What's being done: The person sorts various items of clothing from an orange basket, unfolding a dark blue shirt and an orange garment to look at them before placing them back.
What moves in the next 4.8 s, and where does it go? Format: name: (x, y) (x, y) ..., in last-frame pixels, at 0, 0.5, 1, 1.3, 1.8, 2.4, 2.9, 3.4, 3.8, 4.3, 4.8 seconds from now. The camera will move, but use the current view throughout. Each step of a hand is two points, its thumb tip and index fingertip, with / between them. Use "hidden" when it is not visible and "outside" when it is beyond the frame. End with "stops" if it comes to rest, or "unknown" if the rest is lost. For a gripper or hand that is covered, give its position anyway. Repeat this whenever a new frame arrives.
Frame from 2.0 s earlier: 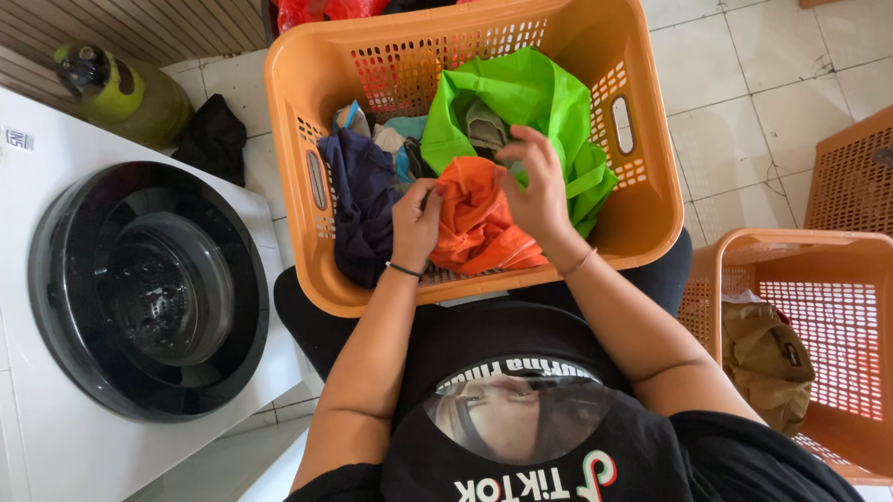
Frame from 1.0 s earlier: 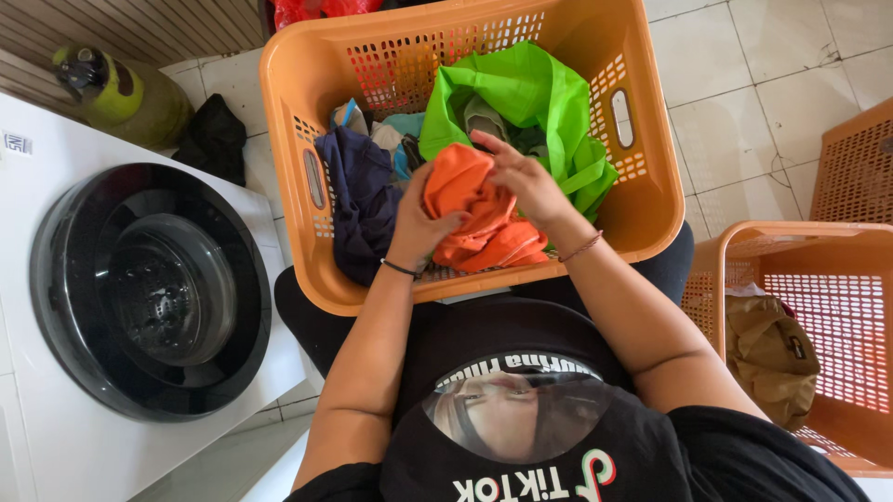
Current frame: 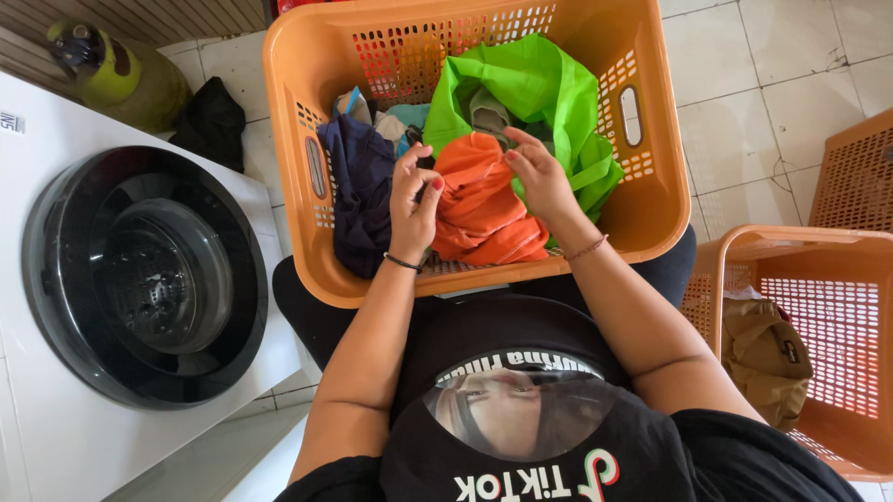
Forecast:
orange pants: (481, 202) (472, 206) (485, 196) (487, 176) (479, 187) (471, 186) (468, 193) (468, 192) (488, 188) (489, 188) (465, 181)
left hand: (443, 181)/(442, 183) (448, 184)/(446, 187) (475, 205)/(454, 149) (458, 193)/(441, 143) (451, 184)/(442, 163) (450, 190)/(447, 195) (421, 172)/(418, 180) (429, 179)/(428, 182) (474, 217)/(460, 154) (457, 190)/(452, 176) (454, 181)/(458, 185)
right hand: (510, 153)/(504, 153) (478, 192)/(481, 187) (502, 167)/(510, 158) (554, 125)/(562, 129) (494, 191)/(499, 185) (486, 191)/(481, 175) (494, 204)/(479, 185) (488, 194)/(493, 191) (518, 172)/(523, 171) (522, 162)/(530, 161) (479, 197)/(481, 197)

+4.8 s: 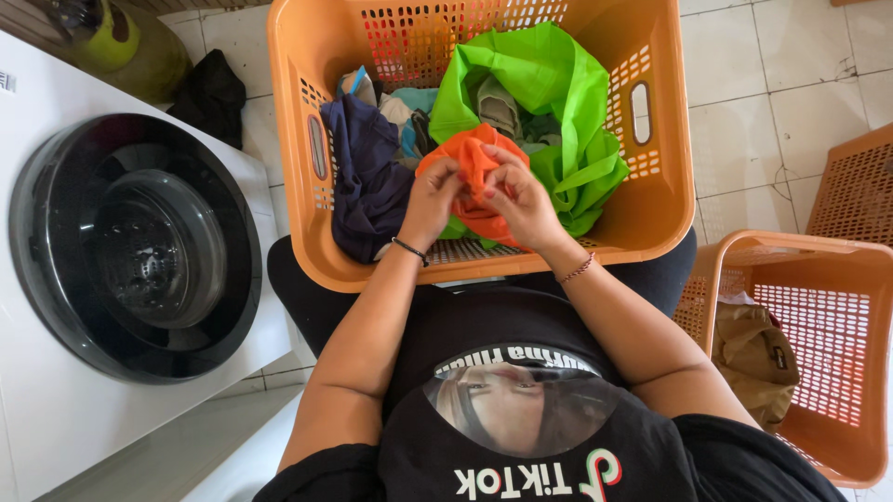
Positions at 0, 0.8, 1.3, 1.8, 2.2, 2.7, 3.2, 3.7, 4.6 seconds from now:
orange pants: (473, 174) (481, 178) (492, 185) (500, 182) (480, 170) (502, 180) (482, 179) (479, 182) (487, 186)
left hand: (462, 174)/(465, 178) (466, 187)/(466, 187) (470, 202)/(471, 152) (449, 182)/(452, 156) (489, 196)/(482, 183) (483, 196)/(484, 190) (477, 190)/(469, 177) (452, 166)/(454, 172) (463, 202)/(475, 157)
right hand: (487, 192)/(489, 192) (501, 183)/(499, 176) (524, 171)/(523, 175) (569, 141)/(561, 127) (507, 172)/(503, 178) (582, 138)/(581, 134) (504, 201)/(502, 197) (503, 203)/(504, 202) (520, 185)/(523, 181)

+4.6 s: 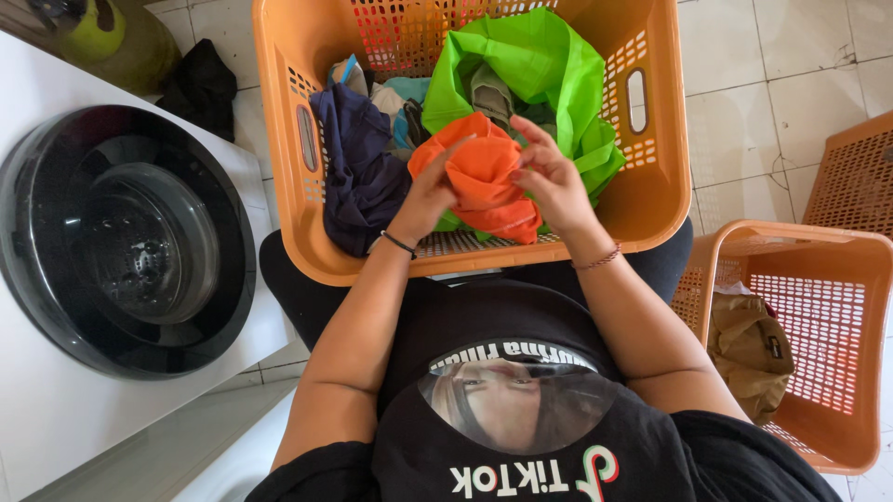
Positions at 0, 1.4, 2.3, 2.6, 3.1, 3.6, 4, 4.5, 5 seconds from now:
orange pants: (481, 177) (477, 172) (470, 169) (470, 169) (476, 174) (482, 176) (468, 164) (498, 172) (500, 166)
left hand: (457, 194)/(469, 147) (443, 161)/(449, 165) (451, 163)/(455, 169) (457, 168)/(459, 175) (460, 171)/(463, 173) (475, 183)/(468, 175) (467, 179)/(466, 179) (465, 185)/(469, 170) (448, 169)/(438, 147)
right hand: (515, 177)/(518, 172) (517, 184)/(516, 176) (490, 188)/(492, 181) (487, 186)/(490, 168) (494, 191)/(493, 192) (507, 172)/(506, 173) (481, 207)/(487, 192) (604, 132)/(620, 131) (588, 152)/(595, 110)

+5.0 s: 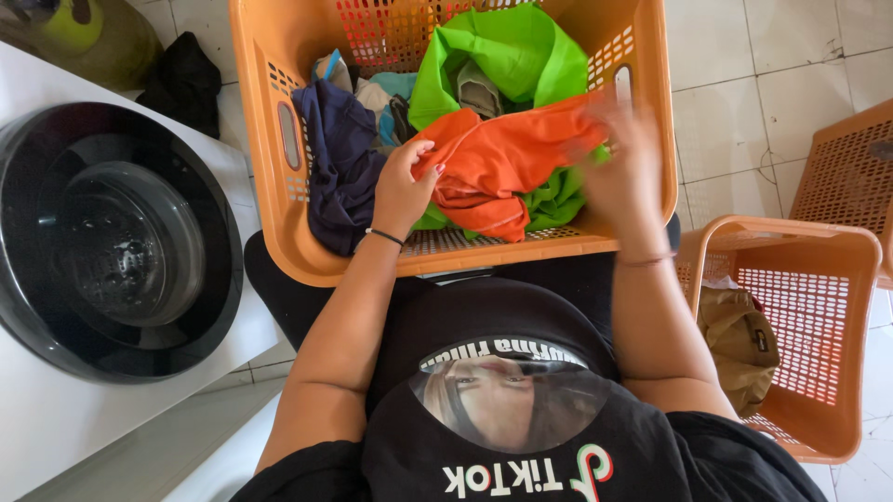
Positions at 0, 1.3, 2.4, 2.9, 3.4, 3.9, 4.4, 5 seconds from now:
orange pants: (491, 162) (481, 141) (490, 142) (443, 151) (414, 170) (413, 166) (440, 187) (333, 135)
left hand: (439, 165)/(429, 142) (440, 159)/(393, 119) (422, 178)/(410, 201) (364, 163)/(331, 123) (311, 199)/(279, 168) (384, 220)/(353, 172) (448, 229)/(429, 171) (275, 79)/(231, 40)
right hand: (579, 147)/(586, 105) (514, 194)/(519, 168) (479, 211)/(476, 209) (517, 228)/(512, 184) (590, 143)/(581, 140) (517, 168)/(507, 98) (534, 187)/(522, 182) (519, 183)/(510, 133)

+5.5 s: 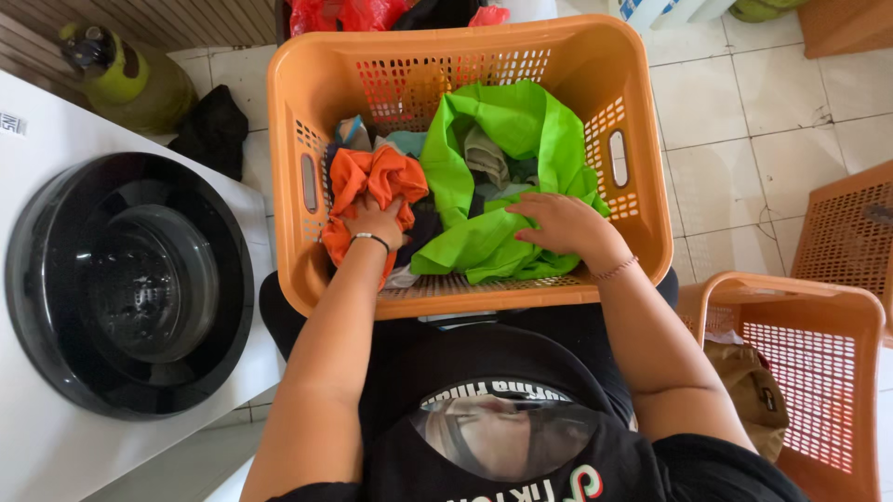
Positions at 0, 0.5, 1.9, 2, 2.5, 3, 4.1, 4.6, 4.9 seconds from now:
beige drawstring garment: (484, 155) (479, 153) (564, 233) (565, 230) (558, 215) (476, 179) (474, 222) (472, 253) (469, 259)
left hand: (411, 244)/(400, 193) (404, 253)/(398, 198) (424, 245)/(408, 202) (429, 246)/(415, 202) (434, 243)/(426, 202) (464, 239)/(449, 225) (466, 238)/(473, 226) (450, 235)/(452, 250) (445, 229)/(445, 232)
right hand: (519, 237)/(511, 207) (491, 198)/(489, 173) (546, 268)/(537, 248) (526, 272)/(513, 255) (485, 250)/(480, 235) (527, 203)/(527, 179) (485, 249)/(490, 211) (503, 238)/(490, 218) (492, 248)/(473, 232)

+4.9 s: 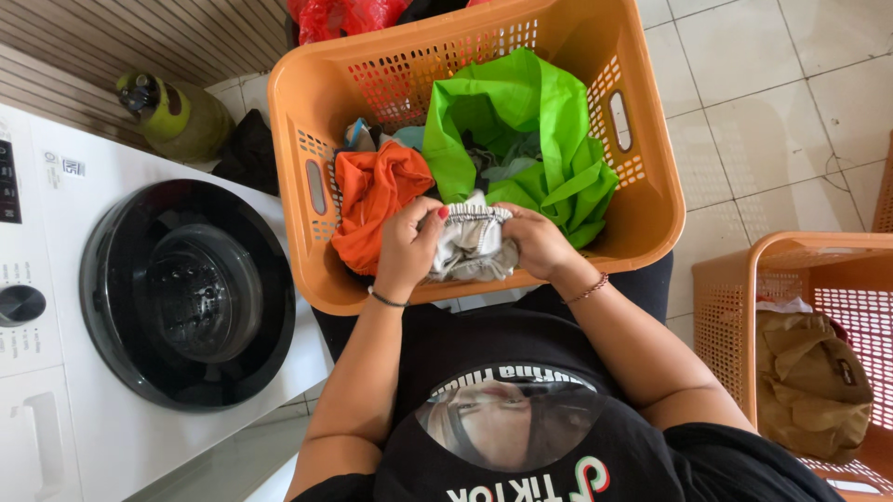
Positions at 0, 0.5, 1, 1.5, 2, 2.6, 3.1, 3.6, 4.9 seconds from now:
beige drawstring garment: (472, 240) (487, 217) (480, 221) (491, 228) (504, 226) (492, 230) (479, 230) (492, 216) (500, 220)
left hand: (444, 212)/(445, 215) (484, 238)/(463, 221) (438, 209)/(438, 211) (475, 239)/(461, 184) (499, 236)/(484, 215) (461, 206)/(462, 218) (445, 196)/(448, 207) (489, 228)/(472, 218) (478, 239)/(473, 203)
right hand: (499, 228)/(479, 214) (520, 203)/(497, 186) (517, 190)/(521, 177) (511, 208)/(502, 202) (528, 198)/(522, 199) (515, 207)/(519, 186) (508, 228)/(509, 218) (524, 204)/(524, 200) (555, 196)/(551, 197)

